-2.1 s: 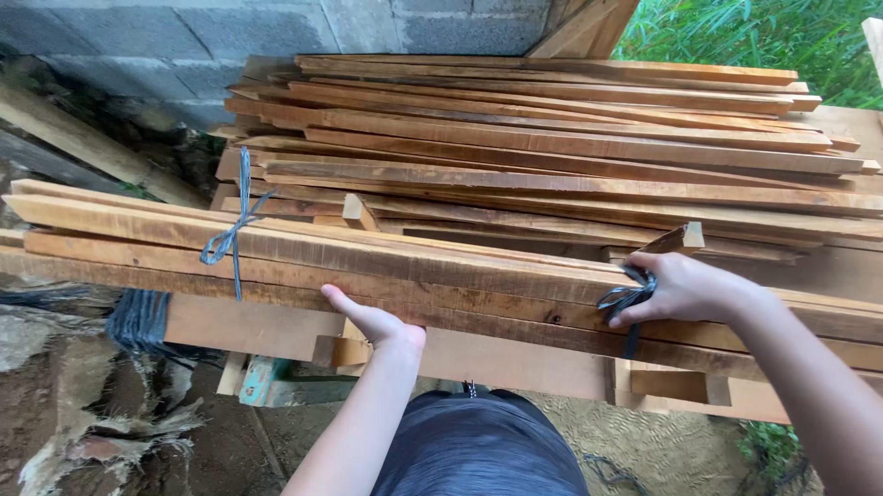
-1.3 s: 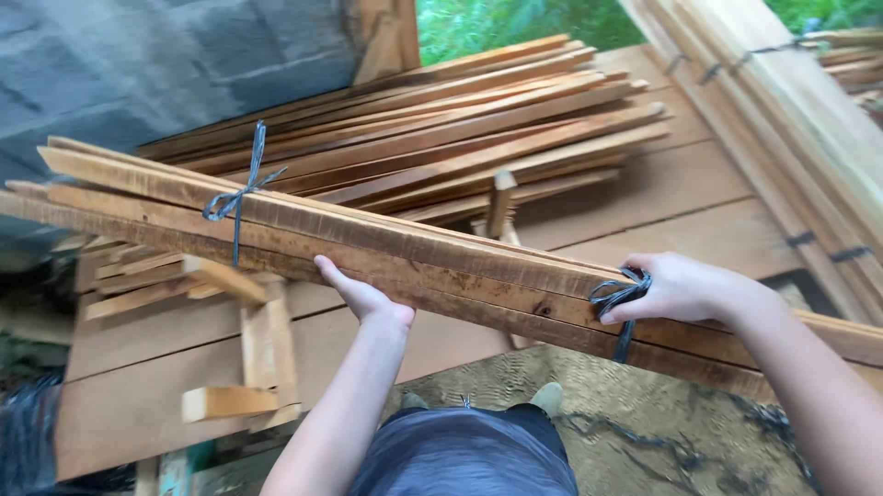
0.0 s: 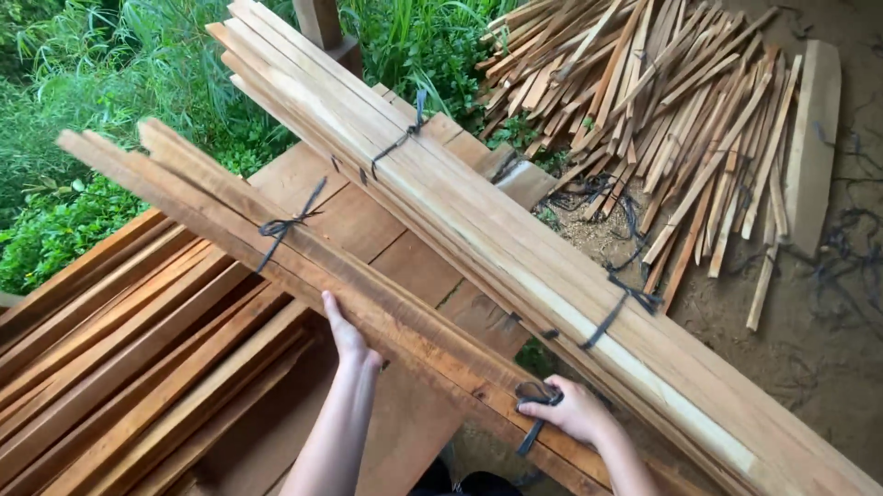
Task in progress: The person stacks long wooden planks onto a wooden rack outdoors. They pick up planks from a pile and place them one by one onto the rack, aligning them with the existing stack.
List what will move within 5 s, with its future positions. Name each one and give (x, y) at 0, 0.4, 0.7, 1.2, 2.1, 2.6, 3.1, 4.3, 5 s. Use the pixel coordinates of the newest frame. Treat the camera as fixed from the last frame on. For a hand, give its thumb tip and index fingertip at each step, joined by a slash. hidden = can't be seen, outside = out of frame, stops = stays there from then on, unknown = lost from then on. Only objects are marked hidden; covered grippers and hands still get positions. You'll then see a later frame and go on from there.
tied bundle of brown wooden planks: (421, 338) (413, 296) (415, 295) (421, 288) (424, 288) (424, 287) (426, 287) (424, 296) (445, 286)
left hand: (324, 295)/(361, 292) (349, 248)/(373, 253) (360, 251)/(376, 263) (372, 259)/(368, 273) (430, 315)/(414, 317) (433, 310)/(414, 311) (436, 313)/(417, 314) (435, 325)/(424, 332) (437, 372)/(422, 349)
right hand: (521, 408)/(541, 401) (507, 372)/(528, 379) (498, 369)/(518, 375) (488, 357)/(511, 350) (476, 394)/(505, 340) (478, 390)/(505, 336) (480, 389)/(504, 337) (482, 394)/(506, 341) (481, 379)/(494, 341)

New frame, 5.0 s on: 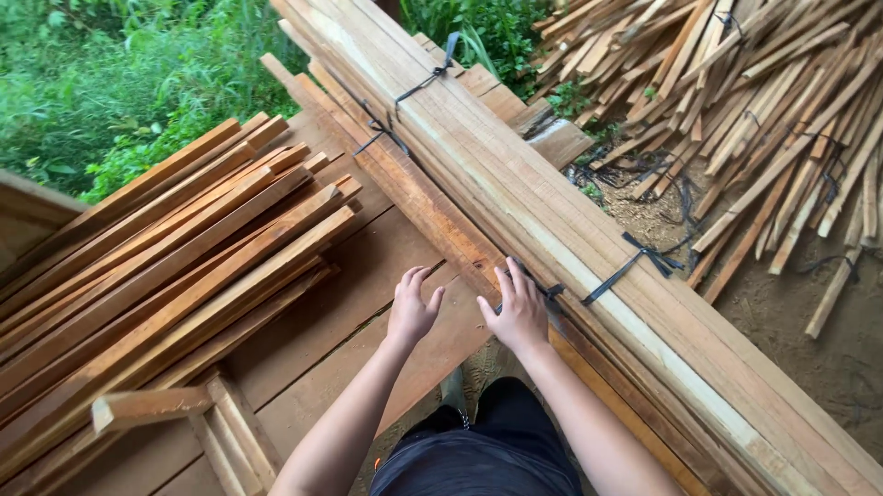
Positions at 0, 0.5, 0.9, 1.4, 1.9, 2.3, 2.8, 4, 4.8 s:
long reddish-brown wooden plank: (166, 317) (166, 317) (166, 317) (166, 317) (166, 317) (166, 317) (180, 385) outside (222, 467)
left hand: (441, 291)/(430, 271) (416, 345)/(401, 328) (367, 378)/(349, 363) outside outside (113, 463)/(107, 453) (141, 438)/(131, 422) outside outside
right hand: (481, 302)/(497, 270) (460, 344)/(468, 309) (410, 384)/(408, 349) (219, 458)/(207, 426) outside/(146, 464) (152, 431)/(158, 394) (188, 381)/(177, 360) outside (228, 473)/(219, 451)

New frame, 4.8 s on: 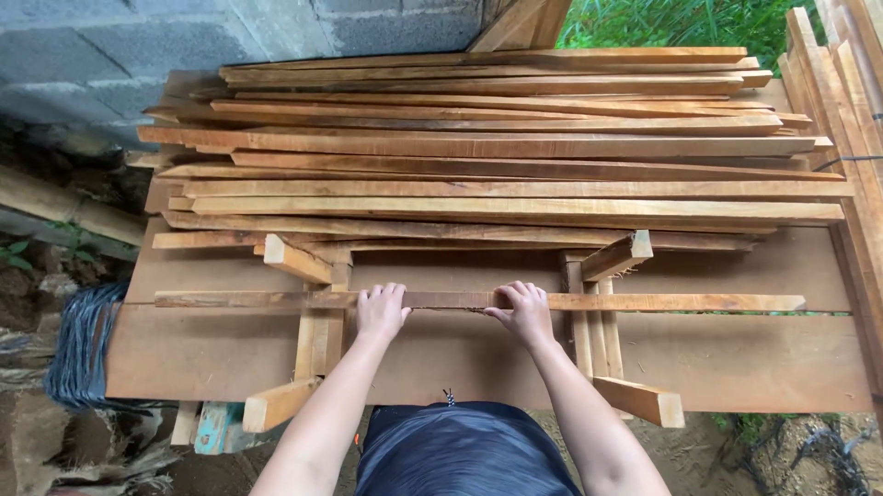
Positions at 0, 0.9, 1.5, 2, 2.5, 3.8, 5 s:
long reddish-brown wooden plank: (472, 300) (465, 314) (463, 365) (462, 374) stops
long pale yellow wooden plank: (508, 208) (508, 208) (508, 208) (508, 208) (483, 211) (458, 272) (468, 294)
left hand: (405, 311)/(401, 292) (410, 325)/(403, 304) (405, 379)/(397, 357) (398, 340)/(395, 341) (410, 230)/(408, 213) (371, 289)/(368, 263) (448, 377)/(447, 375)
right hand: (488, 313)/(497, 291) (484, 325)/(496, 306) (485, 379)/(490, 358) (490, 344)/(497, 338) (500, 239)/(517, 209) (520, 290)/(525, 261) (451, 303)/(455, 290)

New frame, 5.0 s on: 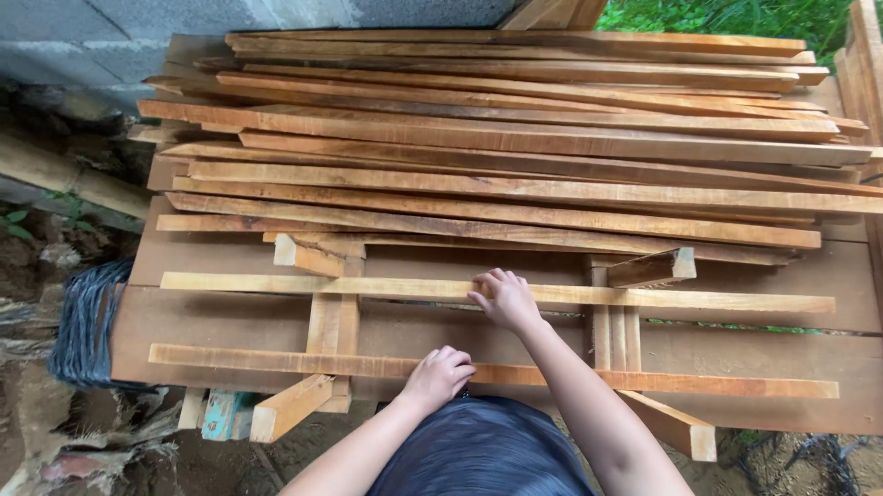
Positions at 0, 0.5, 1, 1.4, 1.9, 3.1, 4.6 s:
long pale yellow wooden plank: (494, 291) (490, 334) (486, 350) (487, 344) (486, 346) (485, 356) (488, 354)
long tan wooden plank with dark knot: (531, 187) (531, 187) (531, 187) (531, 187) (531, 187) (531, 187) (508, 195)
left hand: (469, 375)/(468, 373) (460, 378)/(463, 376) (458, 382)/(463, 376) (458, 382)/(462, 376) (457, 381)/(459, 378) (458, 381)/(461, 377) (433, 213)/(430, 188)
right hand: (474, 297)/(477, 283) (468, 327)/(473, 320) (469, 350)/(479, 341) (471, 352)/(485, 337) (470, 353)/(483, 342) (462, 356)/(491, 354) (539, 217)/(547, 189)

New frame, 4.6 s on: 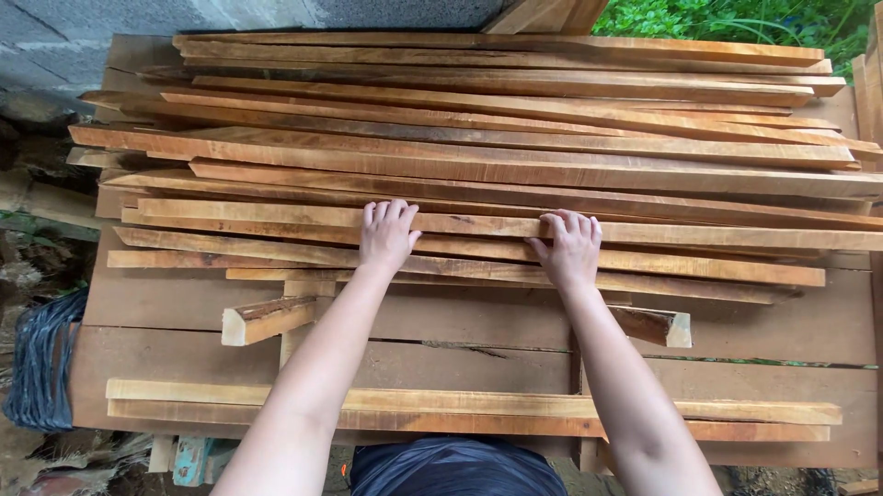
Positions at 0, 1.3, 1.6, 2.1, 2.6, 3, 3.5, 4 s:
long tan wooden plank with dark knot: (499, 226) (474, 374) (469, 345) (473, 339) (479, 370) (476, 382) stops
left hand: (416, 235)/(413, 208) (369, 369)/(362, 339) (388, 347)/(383, 322) (437, 389)/(439, 373) (442, 427)/(448, 405) (438, 420)/(448, 398) stops
right hand: (533, 244)/(544, 216) (515, 377)/(526, 351) (503, 355)/(508, 331) (474, 340)/(484, 322) (468, 370)/(484, 350) (472, 380)/(477, 363) (449, 381)/(457, 362) (447, 387)/(466, 366)

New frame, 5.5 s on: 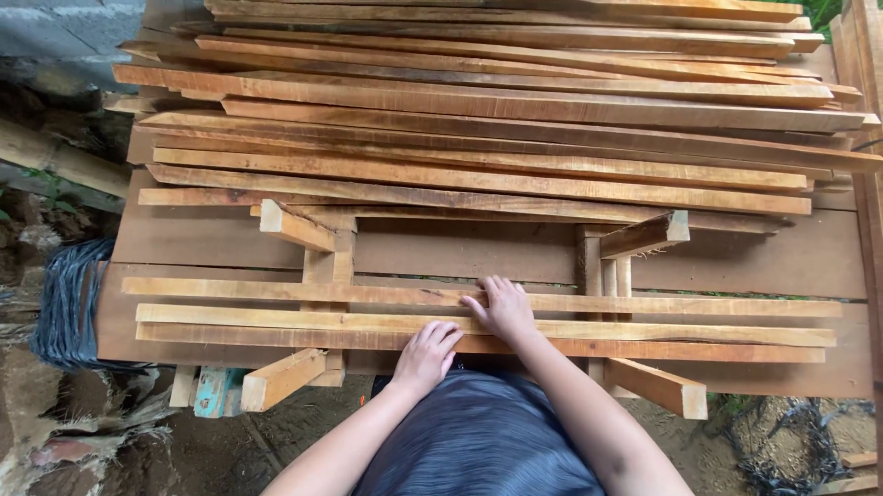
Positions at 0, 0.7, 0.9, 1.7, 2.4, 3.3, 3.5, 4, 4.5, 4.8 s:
long orange wooden plank: (480, 182) (480, 182) (480, 182) (480, 182) (480, 192) (473, 285) (461, 277) (460, 290) (469, 292) (471, 292)
left hand: (452, 353)/(461, 332) (442, 357)/(438, 299) (440, 358)/(438, 298) (432, 221)/(423, 181) (422, 224)/(419, 187) (446, 297)/(412, 295) (437, 290)/(418, 277) (436, 297)/(418, 283) (452, 355)/(429, 303) (446, 359)/(427, 304)
right hand: (466, 301)/(479, 286) (453, 315)/(481, 314) (453, 313)/(482, 314) (505, 217)/(522, 180) (508, 232)/(519, 187) (510, 308)/(525, 287) (499, 295)/(513, 272) (504, 296)/(511, 283) (493, 295)/(499, 284) (463, 293)/(477, 284)

